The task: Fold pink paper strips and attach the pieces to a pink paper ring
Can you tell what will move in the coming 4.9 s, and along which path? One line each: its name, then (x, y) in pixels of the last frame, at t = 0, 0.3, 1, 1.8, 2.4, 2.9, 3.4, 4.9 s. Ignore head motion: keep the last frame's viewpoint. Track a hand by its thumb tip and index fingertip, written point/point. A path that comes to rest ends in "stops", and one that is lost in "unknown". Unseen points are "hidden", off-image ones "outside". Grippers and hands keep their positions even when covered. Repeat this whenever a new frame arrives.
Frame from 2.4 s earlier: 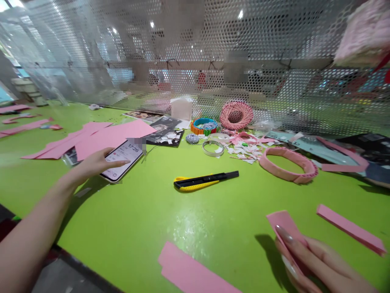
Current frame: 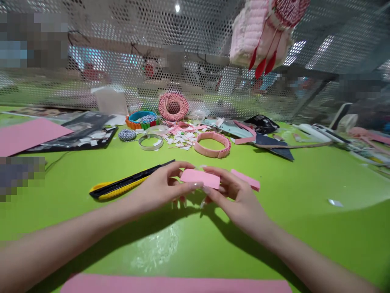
folded pink paper strip: (200, 178) (201, 177) (195, 183) (192, 181) (193, 173) (195, 176) (196, 182) (264, 169)
left hand: (201, 181)/(196, 173) (199, 185)/(197, 178) (180, 151)/(182, 169) (191, 171)/(186, 178) (185, 168)/(186, 167) (186, 172)/(190, 170) (187, 175)/(189, 175) (249, 164)/(246, 166)
right hand: (203, 188)/(199, 170) (205, 183)/(201, 166) (201, 186)/(197, 173) (200, 187)/(198, 179) (204, 182)/(201, 171) (204, 185)/(200, 162) (200, 195)/(193, 172) (254, 175)/(247, 165)

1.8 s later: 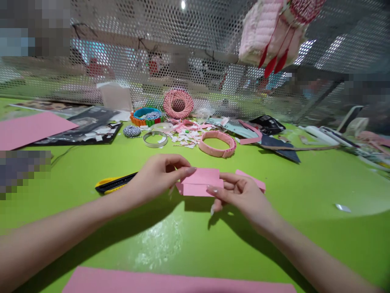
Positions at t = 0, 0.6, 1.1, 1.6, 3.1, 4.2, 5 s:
folded pink paper strip: (202, 181) (203, 172) (206, 176) (207, 181) (274, 171) (268, 175) (263, 174)
left hand: (198, 170)/(192, 176) (192, 167)/(193, 165) (193, 171)/(197, 169) (194, 174)/(196, 174) (256, 165)/(253, 167) (253, 169)/(249, 173) (241, 162)/(238, 158)
right hand: (207, 187)/(204, 178) (211, 182)/(207, 170) (212, 185)/(206, 161) (208, 194)/(200, 171) (260, 177)/(253, 166) (250, 187)/(251, 175) (255, 186)/(259, 170)

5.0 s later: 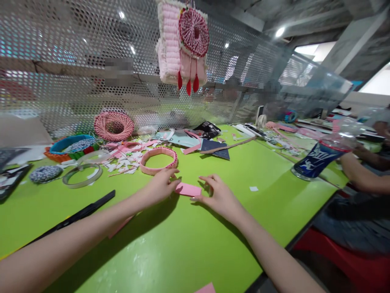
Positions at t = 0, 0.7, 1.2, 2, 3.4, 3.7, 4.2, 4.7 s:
folded pink paper strip: (121, 227) (121, 227) (128, 216) (135, 214) (142, 217) (139, 224) (145, 227) (143, 242)
left hand: (179, 179)/(180, 173) (179, 182)/(180, 173) (127, 223)/(130, 202) (126, 220)/(132, 222) (126, 228)/(137, 222) (119, 223)/(127, 242) (110, 250)/(116, 255) (108, 249)/(113, 255)
right hand: (192, 198)/(198, 179) (207, 180)/(206, 179) (181, 198)/(177, 196) (131, 204)/(141, 209) (131, 230)/(136, 206) (129, 231)/(135, 206) (123, 240)/(128, 218) (134, 245)/(130, 220)

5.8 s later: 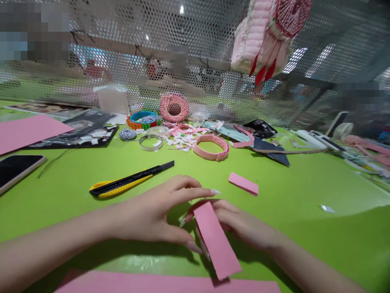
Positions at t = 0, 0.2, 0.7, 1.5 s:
folded pink paper strip: (216, 239) (219, 246) (222, 247) (201, 211)
left hand: (193, 249)/(219, 197) (193, 244)/(218, 210) (195, 232)/(211, 216) (185, 207)/(193, 186)
right hand: (202, 216)/(183, 223) (201, 225)/(180, 228) (203, 230)/(188, 226) (198, 213)/(201, 224)

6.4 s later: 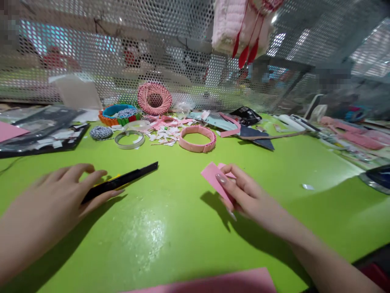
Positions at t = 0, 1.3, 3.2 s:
yellow and black utility knife: (113, 184) (88, 189) (88, 189)
folded pink paper strip: (218, 181) (234, 169) (231, 177)
left hand: (118, 189)/(108, 178) (229, 163)/(222, 164) (142, 288)/(155, 262)
right hand: (215, 179)/(214, 186) (243, 161)/(243, 166) (224, 245)/(213, 210)

